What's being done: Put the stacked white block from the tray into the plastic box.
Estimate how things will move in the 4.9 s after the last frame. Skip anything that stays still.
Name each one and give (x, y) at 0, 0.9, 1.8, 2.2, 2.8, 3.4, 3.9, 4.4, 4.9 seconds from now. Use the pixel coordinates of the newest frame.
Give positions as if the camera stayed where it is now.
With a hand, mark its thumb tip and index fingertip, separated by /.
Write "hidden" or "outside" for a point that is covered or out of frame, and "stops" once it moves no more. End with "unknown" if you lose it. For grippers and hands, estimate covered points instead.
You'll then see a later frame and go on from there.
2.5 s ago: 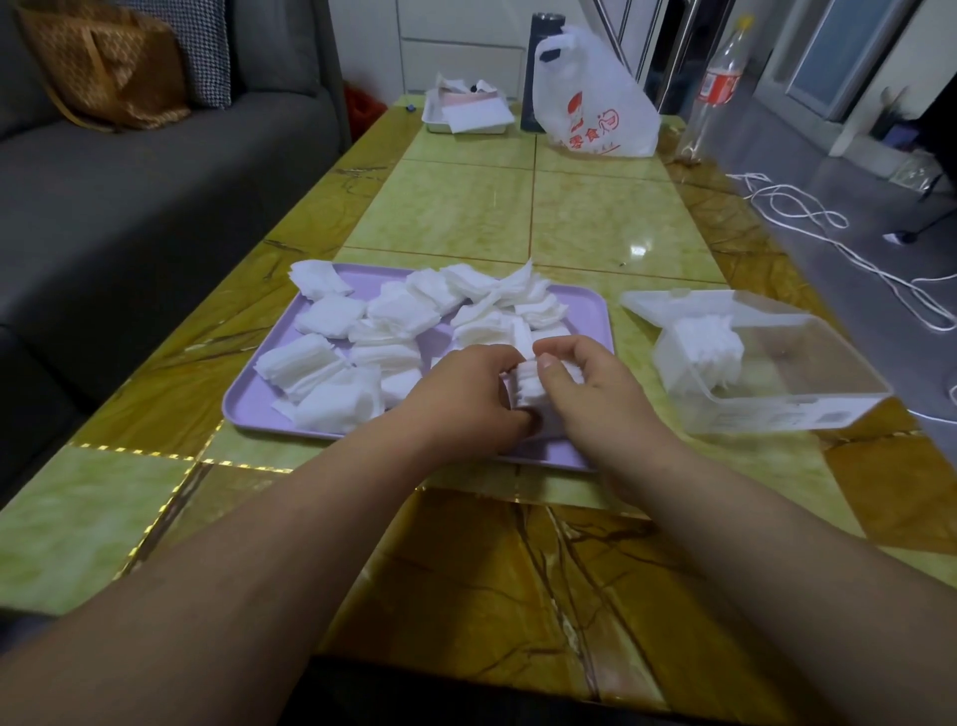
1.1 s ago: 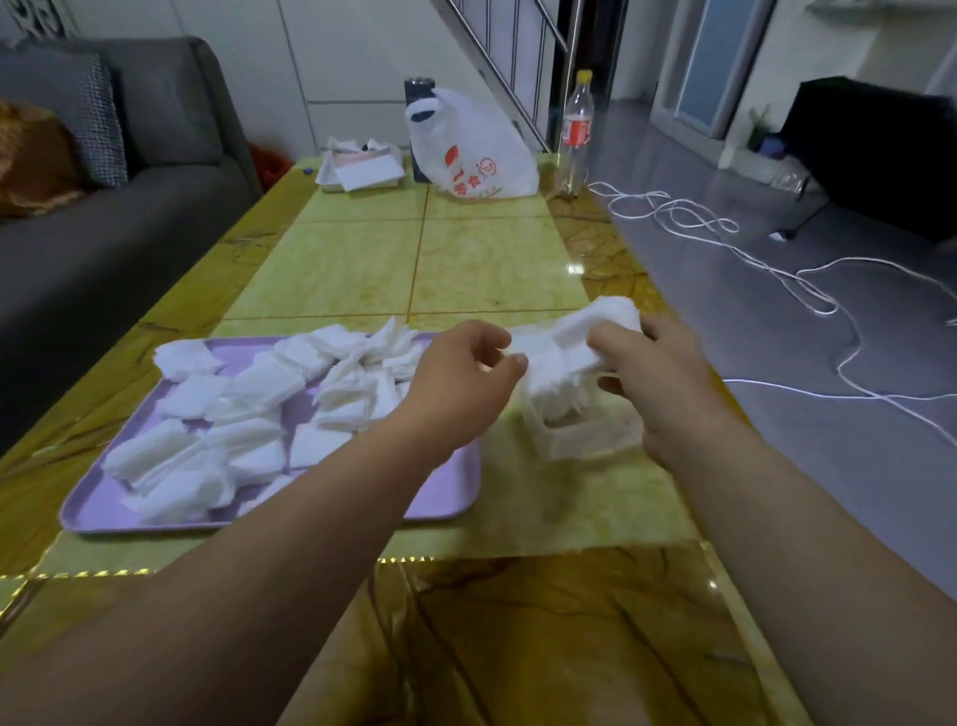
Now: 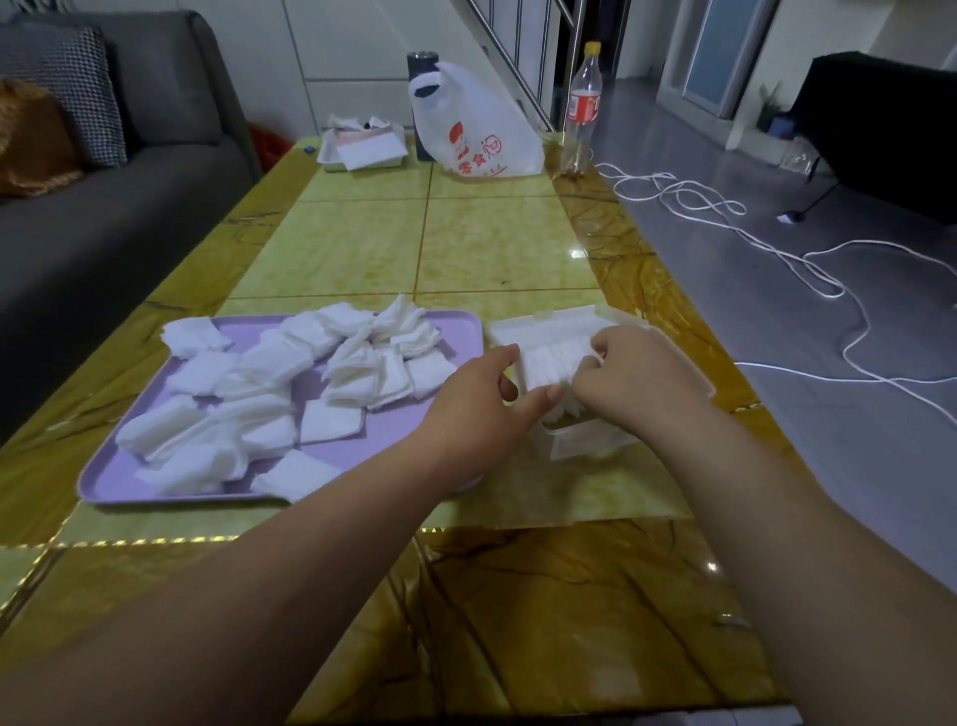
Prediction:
stack of white cotton pads: hidden (340, 459) (396, 443) (426, 414) (399, 438) (405, 429) (400, 428) (416, 404) (426, 395)
left hand: (556, 379)/(520, 345) (288, 435)/(287, 387) (367, 407)/(358, 392) (339, 413)/(344, 390) (378, 442)/(376, 431) (377, 438)/(385, 414) (379, 419)/(387, 412) (375, 394)/(367, 373) (379, 400)/(368, 356)
right hand: (594, 365)/(608, 375) (354, 431)/(347, 383) (396, 431)/(408, 422) (421, 408)/(420, 400) (412, 404)/(387, 398) (413, 417)/(390, 393) (405, 402)/(397, 389) (419, 395)/(417, 390) (432, 383)/(431, 380)

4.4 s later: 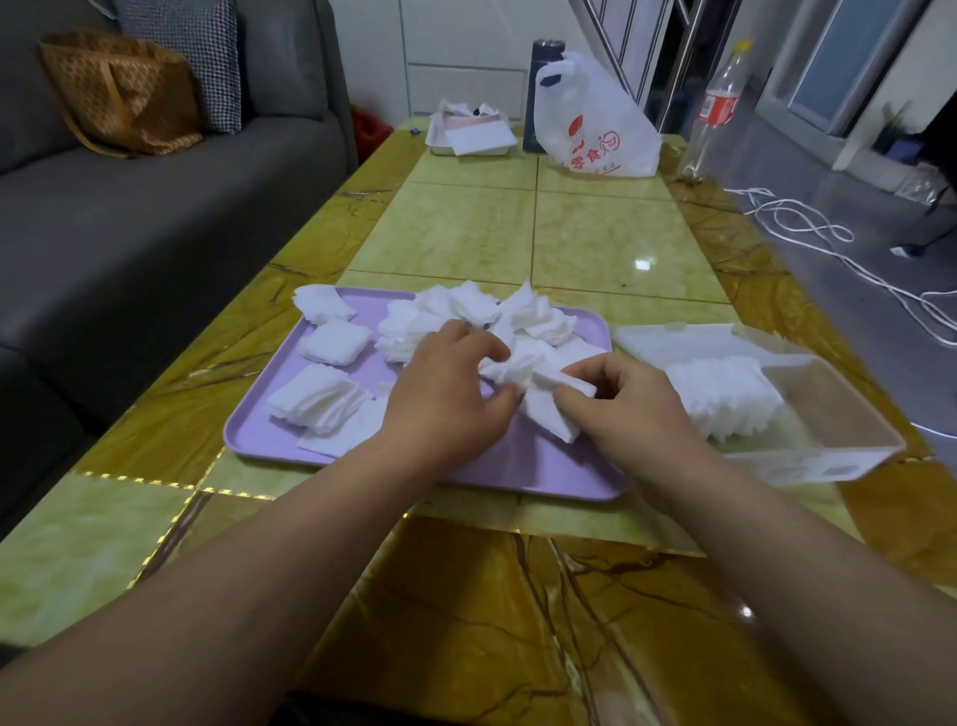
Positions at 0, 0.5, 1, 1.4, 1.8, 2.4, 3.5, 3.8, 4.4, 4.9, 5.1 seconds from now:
stack of white cotton pads: (558, 403) (567, 394) (545, 413) (542, 419) (540, 415) (544, 404) (580, 391) (586, 379) (542, 409) stops
left hand: (513, 386)/(505, 363) (516, 393)/(502, 345) (519, 414)/(526, 350) (529, 421)/(525, 375) (527, 419)/(521, 382) (527, 413)/(527, 411) (495, 361)/(481, 341) (520, 400)/(530, 369) (529, 423)/(513, 403) (538, 425)/(528, 412) (540, 423)/(537, 416)
right hand: (562, 393)/(561, 388) (574, 382)/(573, 379) (554, 404)/(552, 381) (568, 408)/(542, 386) (556, 426)/(535, 396) (548, 389)/(539, 370) (585, 386)/(579, 359) (583, 380)/(584, 353) (545, 449)/(542, 382) (556, 438)/(529, 367) (556, 445)/(535, 349)

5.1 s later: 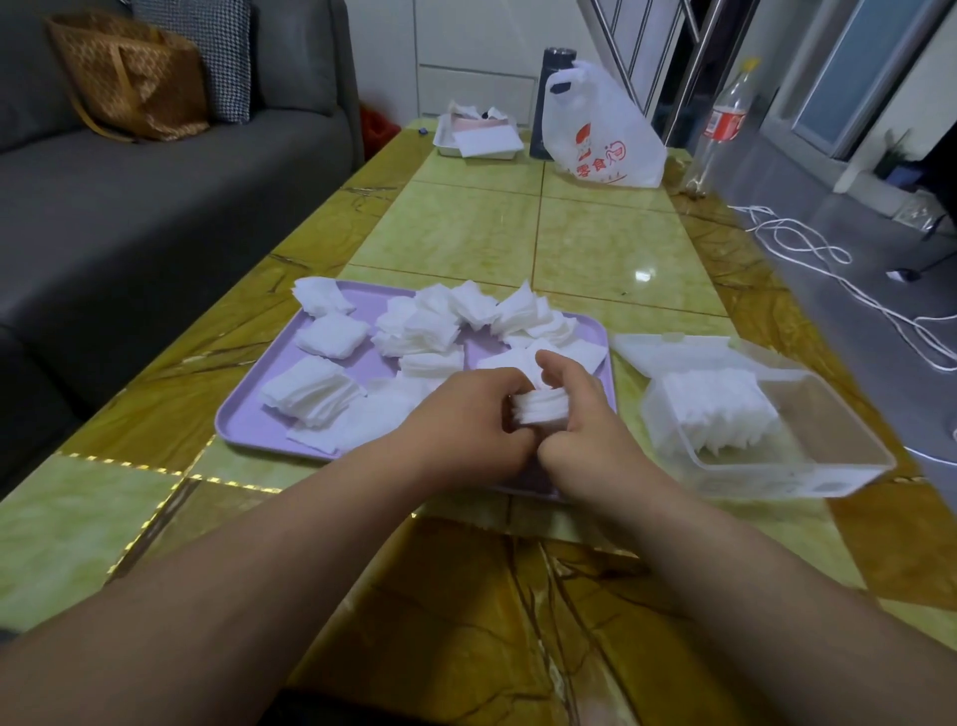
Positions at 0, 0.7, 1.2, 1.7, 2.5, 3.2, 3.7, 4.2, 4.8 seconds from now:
stack of white cotton pads: (540, 409) (583, 391) (551, 405) (541, 412) (541, 413) (592, 371) (859, 348) (793, 397) (788, 408)
left hand: (535, 426)/(532, 418) (509, 401)/(512, 375) (521, 418)/(539, 405) (503, 396)/(526, 381) (526, 436)/(527, 409) (568, 395)/(575, 368) (711, 403)/(698, 357) (706, 418)/(707, 386) (623, 392)/(628, 372)
right hand: (550, 449)/(533, 352) (578, 400)/(590, 358) (555, 412)/(558, 376) (556, 409)/(554, 372) (559, 440)/(531, 396) (593, 402)/(582, 349) (815, 351)/(834, 342) (782, 404)/(796, 384) (801, 368)/(789, 361)

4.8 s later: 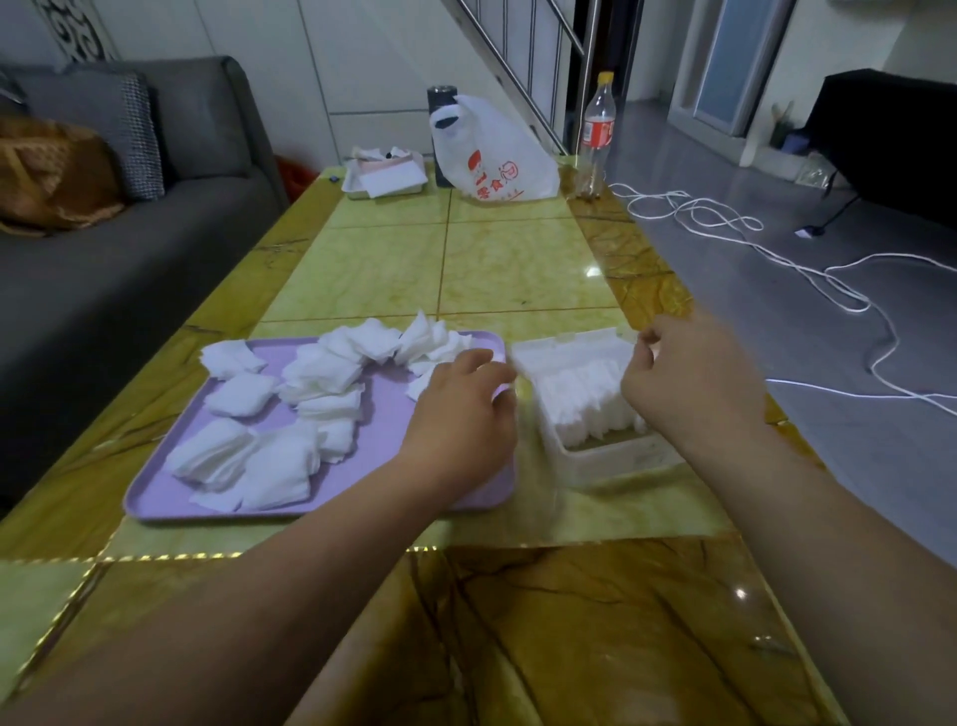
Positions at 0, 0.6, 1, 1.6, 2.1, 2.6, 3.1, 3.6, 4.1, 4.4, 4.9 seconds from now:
stack of white cotton pads: hidden (466, 399) (444, 431) (455, 402) (461, 406) (450, 401) (424, 422) (417, 423) (415, 417) (422, 413) (413, 421)
left hand: (505, 397)/(512, 378) (446, 453)/(469, 434) (404, 436)/(411, 404) (392, 442)/(395, 420) (379, 391)/(388, 382) (374, 390)/(383, 376) (408, 421)/(403, 390) (402, 421)/(397, 397) (398, 417)/(383, 399) (392, 416)/(377, 408) (404, 418)/(387, 415)
right hand: (646, 347)/(642, 343) (473, 412)/(451, 403) (454, 421)/(464, 427) (442, 422)/(461, 409) (462, 407)/(465, 409) (452, 399)/(451, 392) (446, 426)/(421, 406) (438, 429)/(411, 413) (441, 413)/(425, 405) (462, 401)/(436, 395) (408, 439)/(401, 412)

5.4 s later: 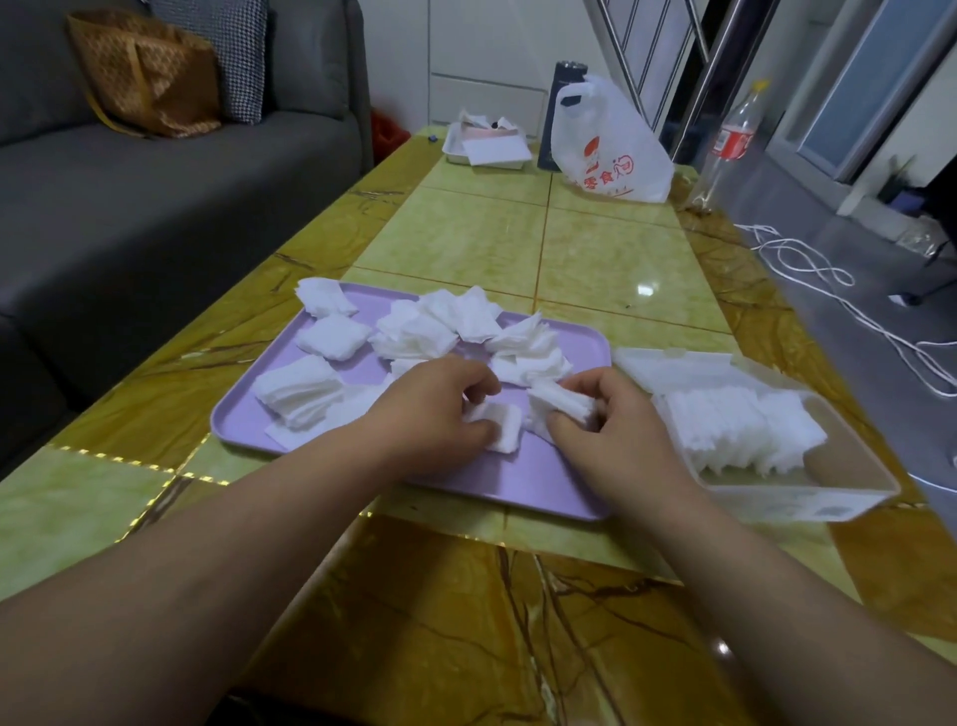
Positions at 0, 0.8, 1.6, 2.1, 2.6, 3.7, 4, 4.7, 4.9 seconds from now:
stack of white cotton pads: (559, 407) (544, 427) (536, 422) (538, 386) (777, 353) (830, 404) (801, 415) (784, 427) (793, 427)
left hand: (493, 421)/(497, 393) (520, 440)/(538, 416) (521, 436)/(515, 416) (525, 399)/(525, 390) (698, 371)/(707, 357) (792, 439)/(765, 448) (797, 451)/(772, 443) (709, 429)/(716, 397) (704, 428)/(701, 373)
right hand: (551, 411)/(559, 394) (559, 423)/(549, 395) (562, 437)/(531, 407) (546, 407)/(548, 361) (784, 350)/(792, 361) (823, 413)/(829, 399) (813, 431)/(809, 431) (803, 438)/(786, 440) (805, 443)/(791, 384)

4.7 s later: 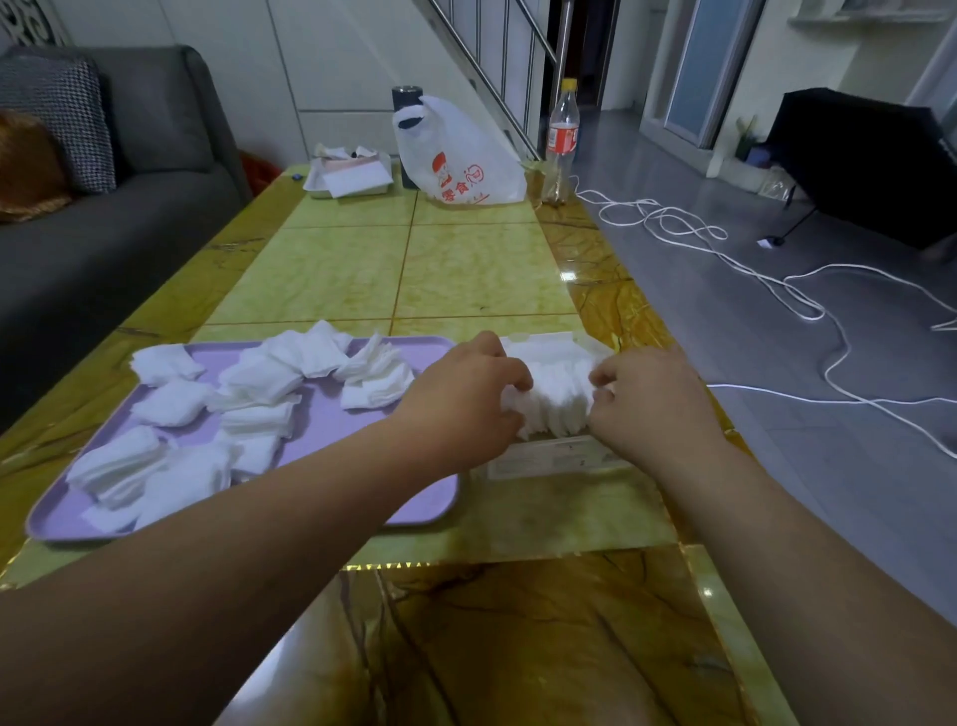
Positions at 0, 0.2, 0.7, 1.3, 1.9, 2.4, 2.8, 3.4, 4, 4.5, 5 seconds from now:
stack of white cotton pads: hidden hidden (181, 487) (181, 487) (194, 497) (252, 483) (252, 483) (308, 466) (330, 425) (323, 446) (318, 446)
loose white cotton pads: (165, 364) (165, 364) (165, 364) (165, 364) (165, 364) (166, 361) (233, 382) (210, 390) stops
left hand: (523, 411)/(529, 380) (519, 411)/(512, 361) (518, 405)/(514, 409) (420, 403)/(436, 393) (272, 439)/(230, 394) (246, 390)/(219, 350) (275, 388)/(266, 417) (289, 488)/(315, 424) (322, 439)/(306, 406) (327, 449)/(320, 420) (322, 444)/(313, 420)
right hand: (604, 399)/(598, 403) (598, 405)/(586, 354) (530, 424)/(533, 437) (446, 387)/(445, 388) (303, 484)/(332, 419) (297, 467)/(288, 404) (329, 470)/(332, 408) (360, 456)/(342, 430) (374, 398)/(374, 412) (345, 438)/(337, 433) (348, 437)/(321, 435)

